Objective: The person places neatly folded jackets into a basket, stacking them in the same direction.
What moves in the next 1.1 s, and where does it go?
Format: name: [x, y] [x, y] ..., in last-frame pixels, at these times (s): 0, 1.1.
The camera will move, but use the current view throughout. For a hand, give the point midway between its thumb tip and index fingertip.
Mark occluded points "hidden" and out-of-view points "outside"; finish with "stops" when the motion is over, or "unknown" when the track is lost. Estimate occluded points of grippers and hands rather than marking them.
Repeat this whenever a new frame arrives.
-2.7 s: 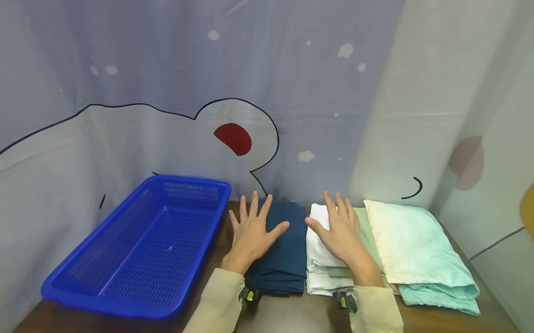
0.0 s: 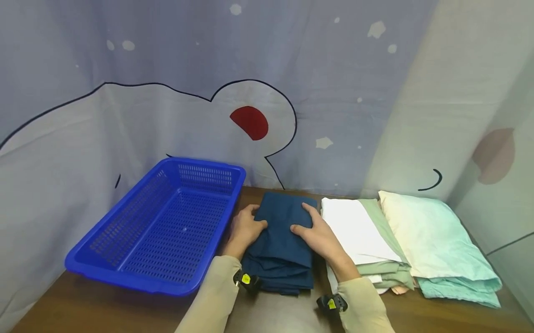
folded navy blue jacket: [283, 240] [294, 211]
left hand: [260, 213] [265, 180]
right hand: [297, 214] [317, 189]

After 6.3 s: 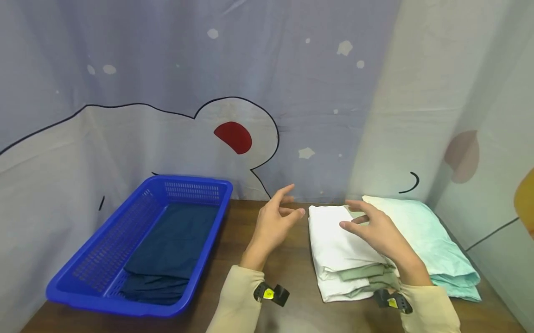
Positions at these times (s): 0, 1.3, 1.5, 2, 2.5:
folded white and green jacket: [348, 251] [334, 247] [331, 247] [326, 249] [322, 246]
left hand: [296, 196] [301, 226] [299, 228] [297, 229] [295, 225]
right hand: [338, 211] [346, 227] [342, 227] [336, 227] [333, 224]

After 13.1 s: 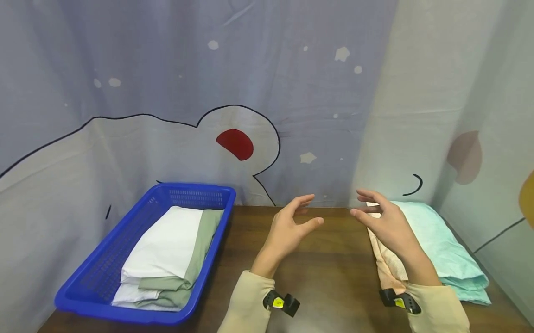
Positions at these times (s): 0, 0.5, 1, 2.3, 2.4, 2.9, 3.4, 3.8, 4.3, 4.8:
folded mint and peach gradient jacket: [423, 251] [423, 251] [423, 251] [401, 244] [400, 244] [396, 248] [393, 250] [386, 252] [377, 250] [360, 233]
left hand: [316, 206] [339, 212] [363, 227] [366, 243] [365, 242] [358, 241] [355, 237] [350, 235] [340, 229] [322, 213]
right hand: [349, 199] [375, 201] [396, 204] [417, 226] [416, 225] [412, 231] [408, 226] [400, 227] [392, 222] [379, 204]

